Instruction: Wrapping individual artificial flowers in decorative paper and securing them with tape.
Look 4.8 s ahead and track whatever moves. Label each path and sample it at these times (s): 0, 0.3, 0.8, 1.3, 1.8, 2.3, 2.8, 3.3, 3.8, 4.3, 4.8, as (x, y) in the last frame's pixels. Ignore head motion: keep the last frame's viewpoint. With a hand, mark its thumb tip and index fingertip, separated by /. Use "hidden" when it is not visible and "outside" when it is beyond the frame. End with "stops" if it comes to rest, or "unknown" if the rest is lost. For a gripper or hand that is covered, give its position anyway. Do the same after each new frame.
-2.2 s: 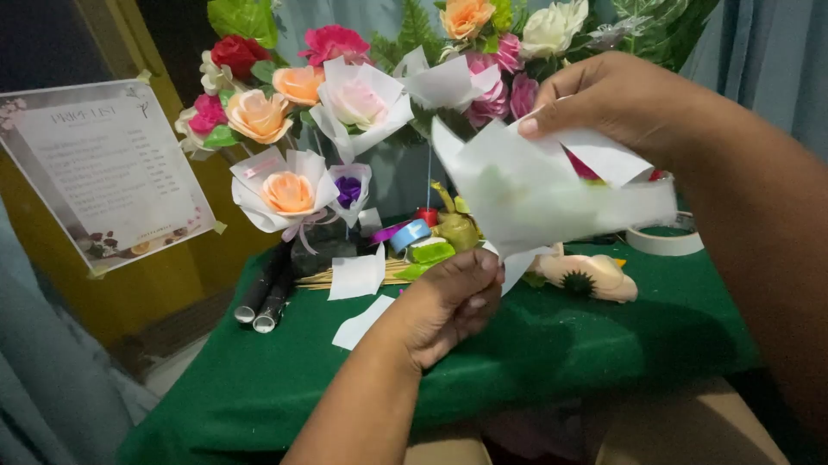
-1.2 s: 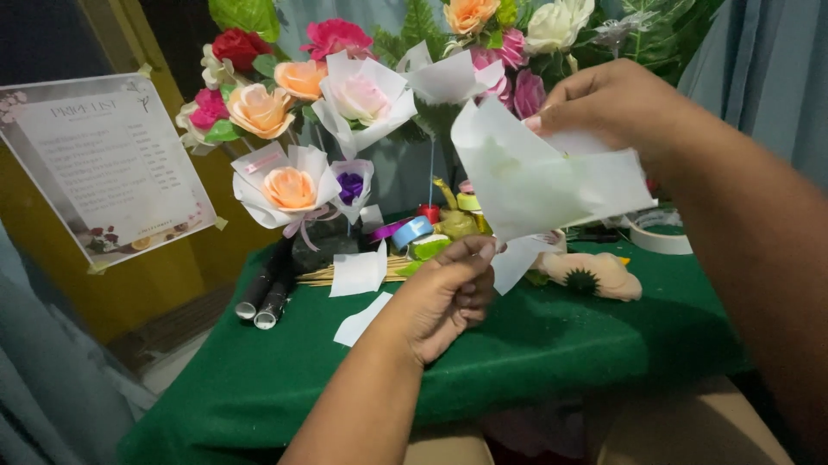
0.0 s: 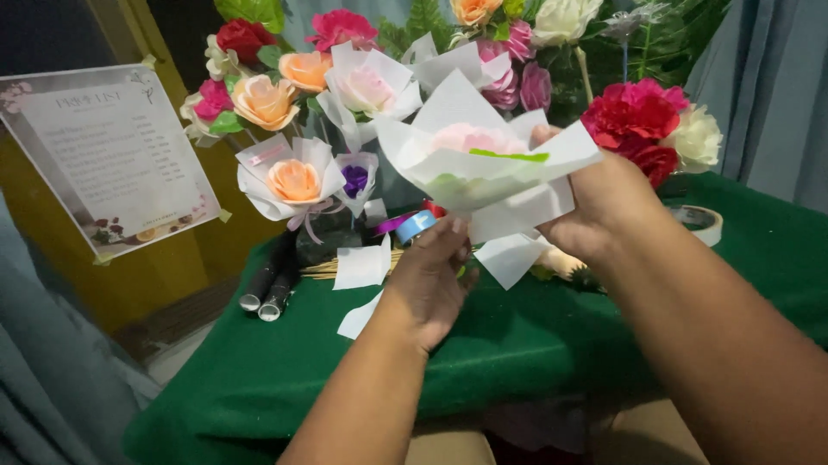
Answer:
pink artificial rose in white paper wrap: (476, 155) (488, 162) (502, 163) (522, 179) (534, 185) (494, 166) (499, 168) (509, 154) (500, 154) (527, 166) (519, 171)
white wrapping paper sheet: (528, 207) (536, 198) (535, 202) (568, 169) (577, 172) (553, 174) (544, 176) hidden hidden hidden hidden
left hand: (464, 222)/(466, 221) (467, 224)/(471, 225) (477, 229)/(479, 229) (488, 242)/(493, 235) (494, 249)/(500, 237) (470, 231)/(474, 207) (470, 229)/(471, 206) (478, 228)/(478, 211) (470, 229)/(466, 207) (486, 231)/(483, 218) (493, 241)/(490, 221)
right hand: (538, 125)/(523, 127) (546, 109)/(506, 117) (591, 103)/(515, 115) (565, 134)/(529, 144) (579, 122)/(548, 155) (619, 114)/(533, 152) (549, 167)/(527, 153) (567, 137)/(559, 114) (563, 140)/(533, 133) (580, 158)/(544, 151) (595, 119)/(537, 128)

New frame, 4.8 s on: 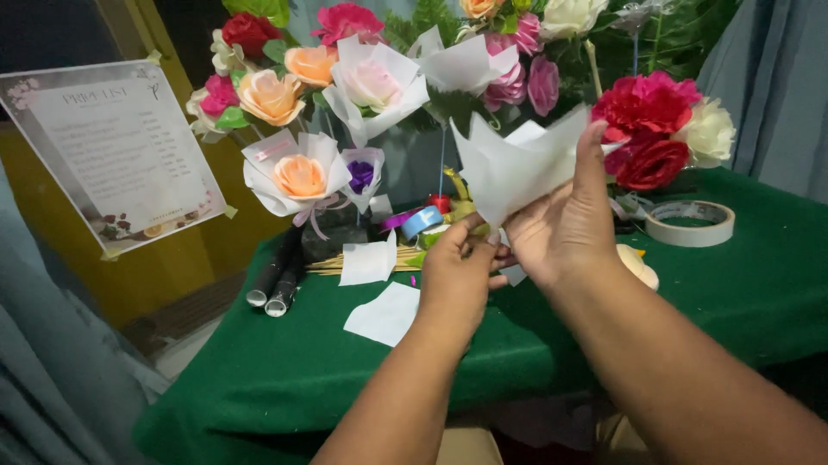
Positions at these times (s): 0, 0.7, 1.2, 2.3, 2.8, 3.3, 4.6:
pink artificial rose in white paper wrap: (520, 165) (548, 175) (588, 203) (534, 174) (510, 173) (471, 164) (501, 185)
left hand: (494, 236)/(492, 216) (489, 239)/(496, 214) (513, 249)/(525, 224) (489, 241)/(485, 217) (485, 234)/(475, 221) (463, 231)/(470, 228) (472, 248)/(480, 251)
right hand: (596, 112)/(538, 123) (628, 128)/(584, 160) (622, 220)/(590, 185) (631, 119)/(563, 143) (597, 142)/(556, 150) (559, 138)/(555, 118) (488, 222)/(514, 201)

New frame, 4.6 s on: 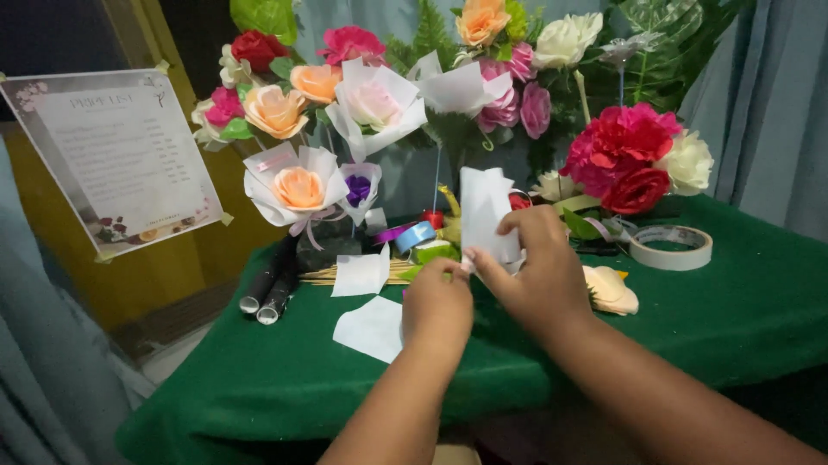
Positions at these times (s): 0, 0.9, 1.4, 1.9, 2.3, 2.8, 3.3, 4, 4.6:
pink artificial rose in white paper wrap: (489, 213) (491, 208) (494, 214) (489, 206) (485, 213) (440, 206) (433, 205) (468, 213) (477, 210)
left hand: (460, 273)/(468, 276) (463, 252)/(463, 258) (460, 271)/(464, 266) (473, 251)/(464, 260) (467, 251)/(473, 270) (428, 247)/(446, 275) (422, 240)/(439, 269) (455, 251)/(463, 282) (458, 253)/(466, 286)
right hand: (476, 249)/(501, 228) (541, 215)/(559, 191) (505, 223)/(533, 216) (524, 216)/(527, 220) (591, 198)/(576, 196) (573, 218)/(572, 215) (550, 234)/(561, 224) (550, 229)/(558, 222) (561, 221)/(561, 214)

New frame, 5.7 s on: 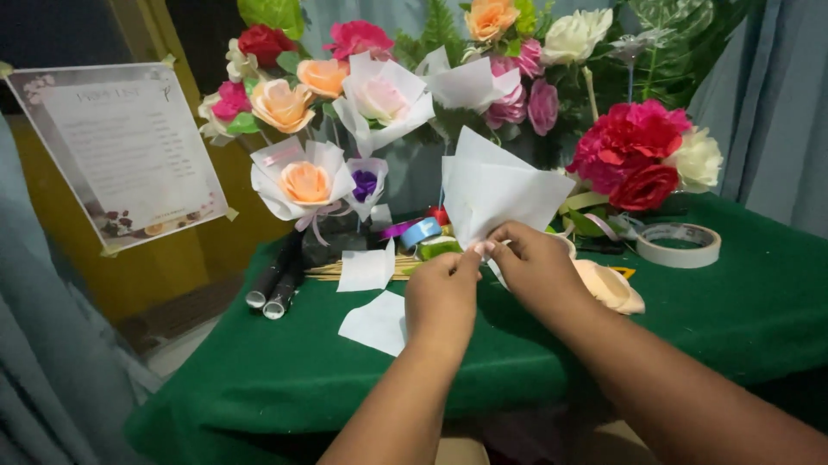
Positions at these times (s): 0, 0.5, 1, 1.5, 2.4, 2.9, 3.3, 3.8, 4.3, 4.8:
pink artificial rose in white paper wrap: (498, 191) (509, 190) (507, 193) (511, 194) (483, 198) (491, 201) (500, 203) (491, 195) (514, 197) (509, 185)
left hand: (476, 252)/(483, 279) (480, 249)/(487, 283) (478, 254)/(483, 286) (484, 255)/(490, 288) (472, 240)/(481, 280) (477, 247)/(484, 284) (487, 251)/(493, 286) (465, 253)/(488, 280) (471, 244)/(492, 264) (483, 248)/(502, 279)
right hand: (493, 245)/(489, 244) (497, 240)/(502, 259) (499, 243)/(489, 243) (502, 243)/(501, 258) (507, 251)/(522, 270) (491, 248)/(506, 232) (486, 248)/(507, 227) (522, 241)/(539, 212) (622, 190)/(624, 175) (458, 254)/(471, 205)

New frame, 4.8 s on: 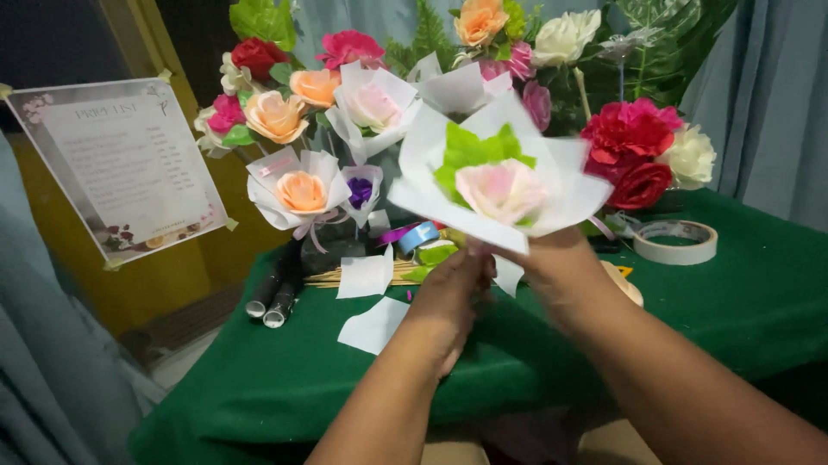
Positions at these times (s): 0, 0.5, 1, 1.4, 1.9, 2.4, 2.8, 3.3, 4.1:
pink artificial rose in white paper wrap: (498, 181) (495, 186) (451, 214) (439, 230) (452, 230) (443, 216) (444, 211) (452, 204) (456, 207)
left hand: (476, 244)/(496, 273) (508, 263)/(446, 194) (333, 208)/(422, 191) (324, 234)/(378, 206) (416, 256)/(431, 254) (463, 227)/(382, 231) (417, 220)/(364, 232) (481, 242)/(460, 256) (446, 237)/(469, 267)
right hand: (450, 250)/(463, 201) (477, 236)/(503, 165) (486, 283)/(472, 269) (478, 286)/(479, 309) (478, 281)/(482, 306) (473, 277)/(467, 292) (481, 269)/(474, 290) (492, 256)/(479, 277) (473, 283)/(473, 316)

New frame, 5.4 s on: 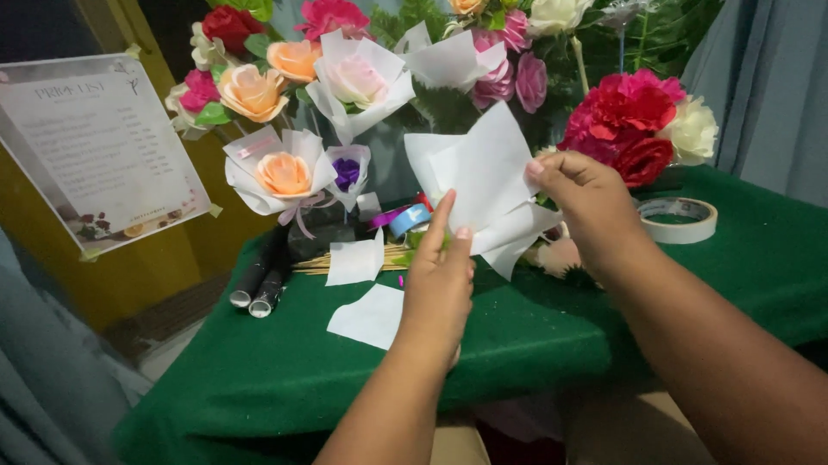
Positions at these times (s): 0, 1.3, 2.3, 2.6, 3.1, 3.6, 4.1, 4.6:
pink artificial rose in white paper wrap: (479, 181) (385, 181) (473, 174) (472, 172) (473, 165) (473, 173) (474, 183) (471, 188)
white wrapping paper sheet: (369, 316) (446, 236) (514, 219) (513, 211) (509, 202) (515, 202) (519, 210) (518, 211)
left hand: (461, 238)/(451, 197) (397, 248)/(372, 208) (467, 241)/(448, 213) (482, 249)/(453, 215) (463, 256)/(455, 200) (469, 256)/(446, 196) (475, 242)/(440, 209) (471, 242)/(478, 264)
right hand: (532, 169)/(529, 185) (468, 237)/(446, 208) (503, 177)/(506, 177) (525, 167)/(523, 173) (539, 163)/(528, 166) (540, 169)/(532, 156) (548, 181)/(552, 152) (554, 176)/(557, 144)

